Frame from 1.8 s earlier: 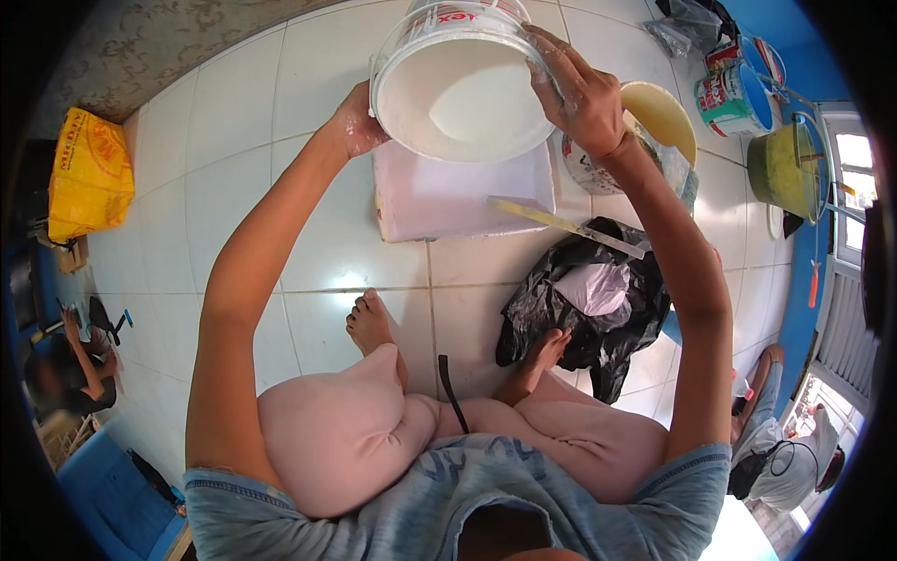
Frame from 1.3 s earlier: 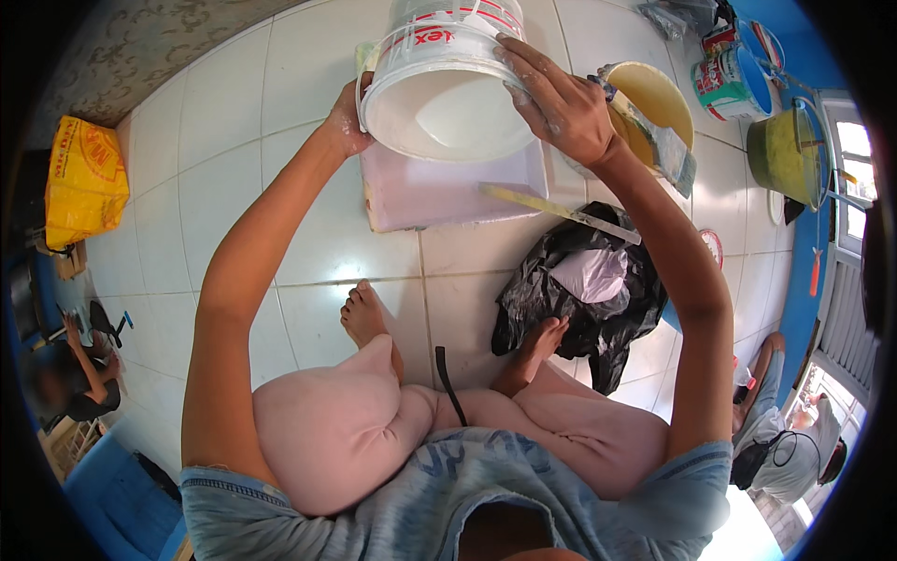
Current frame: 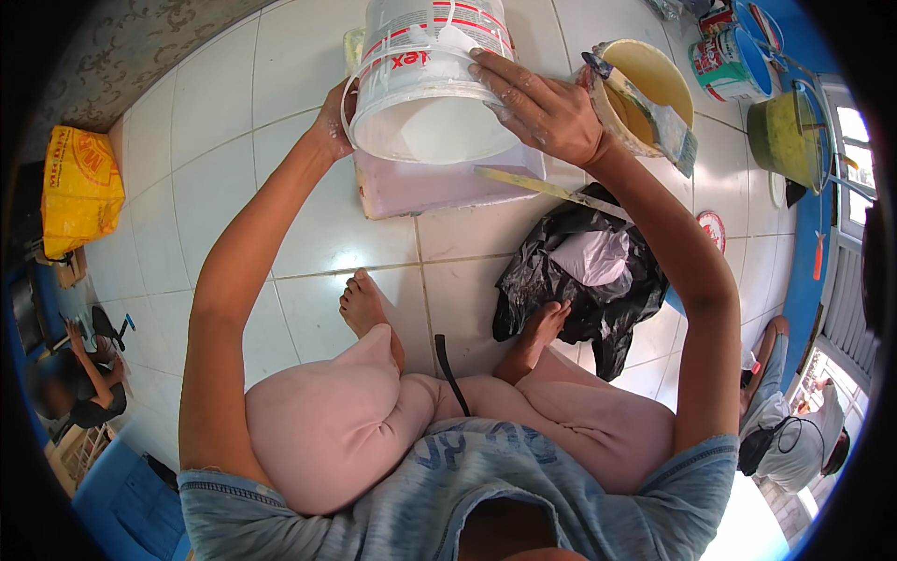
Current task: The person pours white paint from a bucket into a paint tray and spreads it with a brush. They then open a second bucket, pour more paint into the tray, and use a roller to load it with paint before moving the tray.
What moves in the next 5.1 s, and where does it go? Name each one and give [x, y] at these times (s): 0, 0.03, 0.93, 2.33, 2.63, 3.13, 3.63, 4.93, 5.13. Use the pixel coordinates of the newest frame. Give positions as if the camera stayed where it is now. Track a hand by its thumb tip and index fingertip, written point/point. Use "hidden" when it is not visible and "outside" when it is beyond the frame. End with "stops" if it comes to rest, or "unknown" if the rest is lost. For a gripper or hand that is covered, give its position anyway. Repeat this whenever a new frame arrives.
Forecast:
white paint bucket with red label: [433, 77] [433, 76] [434, 74] [433, 72] [433, 73] [425, 73] [424, 64] [418, 75] [415, 76]
left hand: [374, 72]/[396, 73] [375, 71]/[397, 72] [376, 66]/[400, 69] [374, 62]/[401, 67] [371, 65]/[399, 70] [362, 59]/[385, 64] [362, 61]/[382, 68] [364, 100]/[367, 107] [362, 100]/[361, 106]
right hand: [499, 108]/[478, 73] [500, 107]/[479, 72] [507, 108]/[479, 73] [507, 108]/[481, 74] [505, 105]/[482, 71] [493, 26]/outside [499, 7]/outside [510, 16]/[508, 0] [508, 17]/outside

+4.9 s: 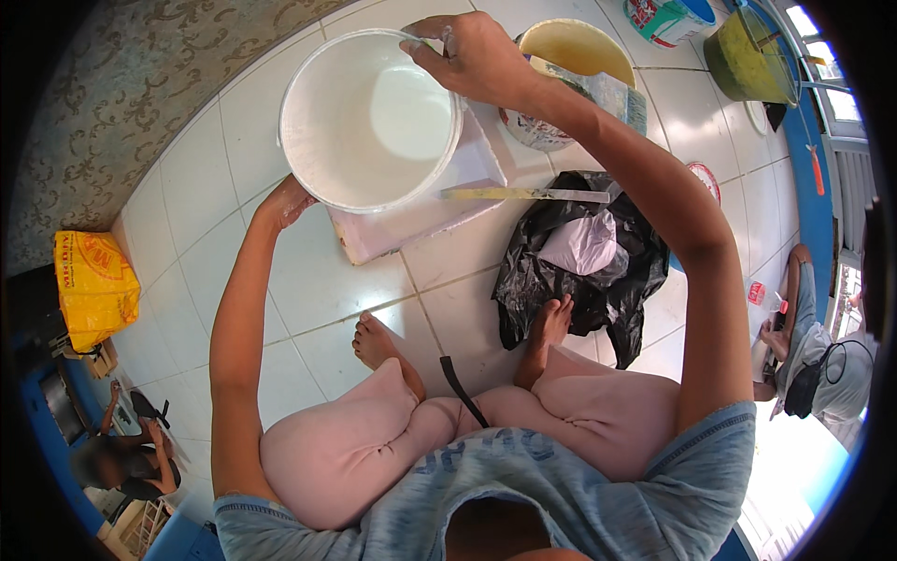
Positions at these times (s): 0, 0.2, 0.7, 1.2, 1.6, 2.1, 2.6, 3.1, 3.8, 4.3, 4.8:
white paint bucket with red label: [371, 121] [368, 122] [372, 124] [370, 128] [396, 86] [644, 85] [767, 124] [693, 99] [689, 113] stops
red bucket lid: [702, 182] [702, 182] [702, 182] [702, 182] [702, 182] [702, 182] [702, 182] [702, 182] [702, 182] [698, 194] [779, 125]
left hand: [325, 161]/[332, 165] [324, 162]/[327, 165] [329, 163]/[330, 166] [328, 167]/[328, 168] [339, 166]/[346, 182] [348, 151]/[362, 167] [380, 119]/[388, 138] [492, 167]/[489, 178] [592, 247]/[586, 252] [609, 242]/[601, 246] [633, 240]/[623, 244]
right hand: [407, 51]/[405, 34] [405, 53]/[402, 33] [405, 55]/[407, 36] [409, 53]/[405, 45] [465, 6]/[469, 7] [756, 52]/[733, 35] [823, 136]/[812, 130] [736, 107]/[729, 108] [727, 175]/[729, 173] [719, 209]/[715, 210] [754, 152]/[759, 141]

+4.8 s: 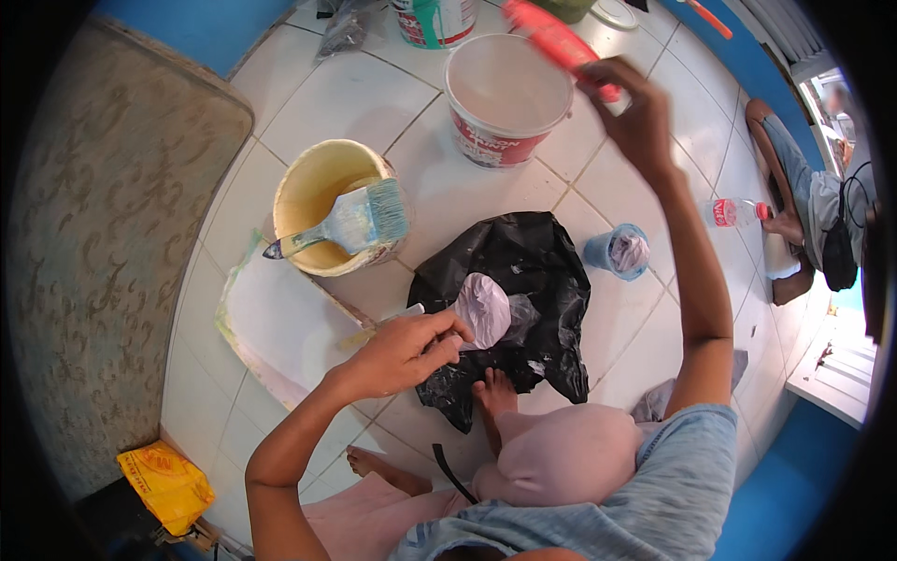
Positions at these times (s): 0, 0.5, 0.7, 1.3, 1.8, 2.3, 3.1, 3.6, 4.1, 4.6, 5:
red bucket lid: [561, 46] [510, 79] [505, 80] [519, 78] [496, 89] stops
flat yellowish stirring stick: [381, 327] [381, 327] [381, 327] [381, 327] [381, 327] [351, 340] [342, 383] [323, 347] [317, 345] [325, 353] [319, 353]
left hand: [457, 341]/[464, 339] [450, 361]/[455, 355] [454, 365]/[457, 358] [420, 420]/[421, 413] [289, 411]/[296, 411] [309, 395]/[314, 392] [321, 390]/[326, 390] [326, 388]/[328, 384] [323, 388]/[319, 381] stops
right hand: [593, 90]/[589, 71] [521, 133]/[512, 123] [515, 86]/[511, 61] [514, 94]/[508, 48] [453, 352]/[456, 319] [353, 336]/[357, 331] [347, 385]/[341, 380] [329, 345]/[324, 342] [336, 350]/[319, 346] [339, 354]/[324, 350] [325, 350]/[322, 347]

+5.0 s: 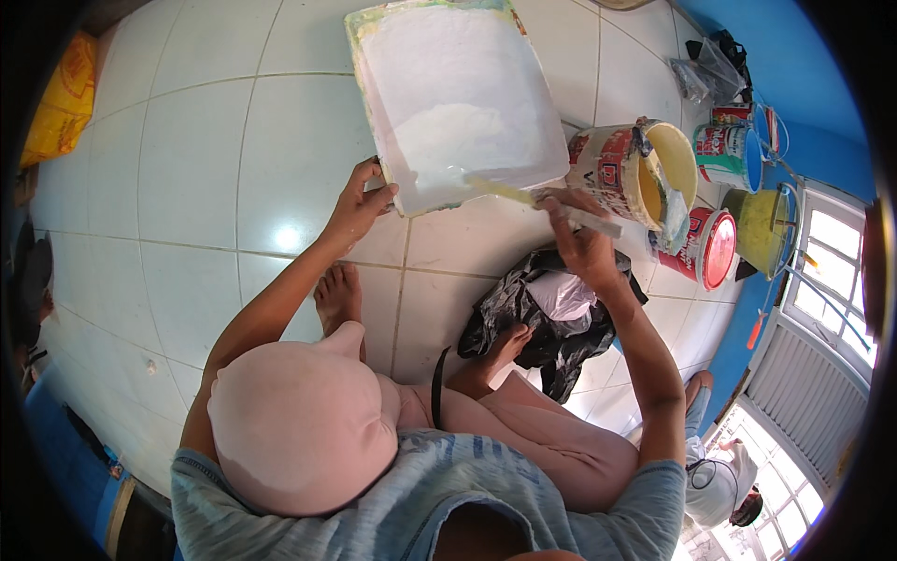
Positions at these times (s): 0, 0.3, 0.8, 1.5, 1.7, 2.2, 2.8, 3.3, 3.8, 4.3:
flat yellowish stirring stick: [542, 203] [524, 208] [521, 210] [552, 187] [531, 214] [552, 203] [539, 193] [518, 195] [547, 215] [547, 217]
right hand: [550, 210]/[546, 202] [535, 215]/[533, 208] [534, 213]/[531, 208] [557, 196]/[552, 189] [543, 212]/[537, 206] [557, 204]/[553, 199] [538, 211]/[534, 194] [524, 222]/[519, 200] [545, 221]/[545, 207] [545, 216]/[543, 209]

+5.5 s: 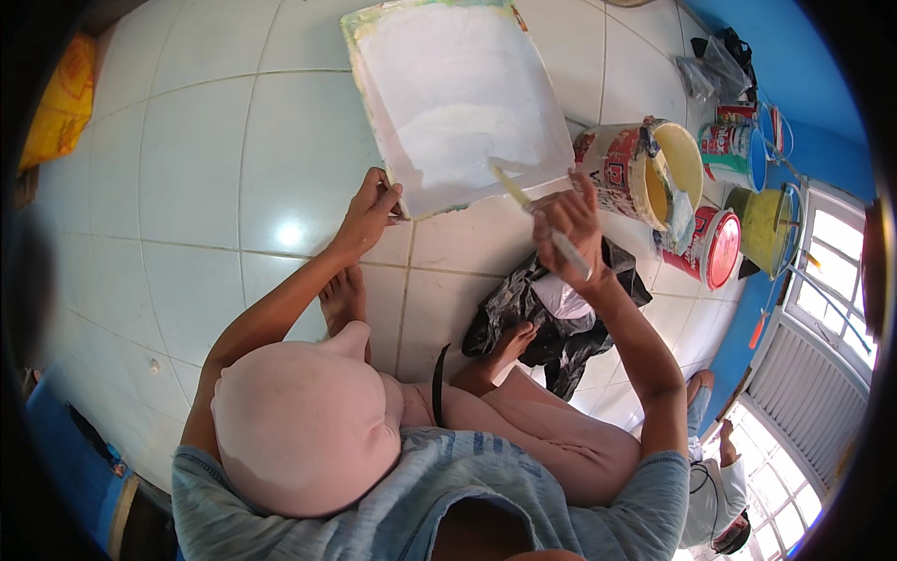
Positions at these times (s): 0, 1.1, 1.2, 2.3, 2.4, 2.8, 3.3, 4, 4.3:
flat yellowish stirring stick: [541, 219] [530, 224] [524, 223] [491, 220] [486, 224] [567, 219] [572, 204] [554, 228] [527, 201]
right hand: [535, 215]/[535, 209] [522, 219]/[523, 215] [516, 218]/[517, 214] [504, 246]/[493, 224] [500, 250]/[486, 229] [563, 223]/[561, 213] [562, 208]/[562, 197] [547, 223]/[548, 213] [519, 208]/[518, 190]

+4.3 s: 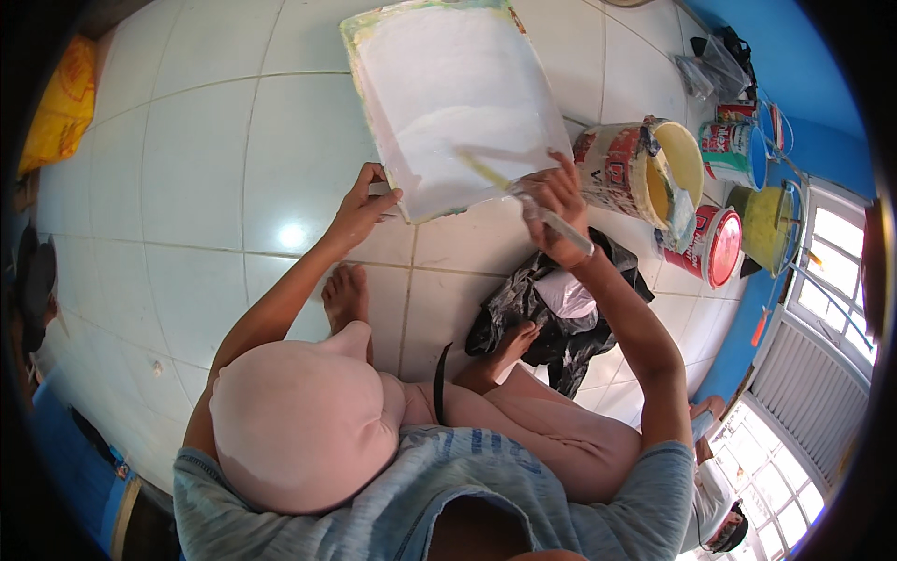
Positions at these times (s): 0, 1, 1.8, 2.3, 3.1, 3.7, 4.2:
flat yellowish stirring stick: [527, 201] [486, 221] [538, 231] [569, 205] [477, 253] [482, 219] [574, 205]
right hand: [520, 207]/[518, 189] [502, 243]/[491, 226] [534, 226]/[529, 224] [569, 207]/[566, 198] [481, 267]/[472, 252] [493, 230]/[488, 217] [567, 204]/[566, 193]

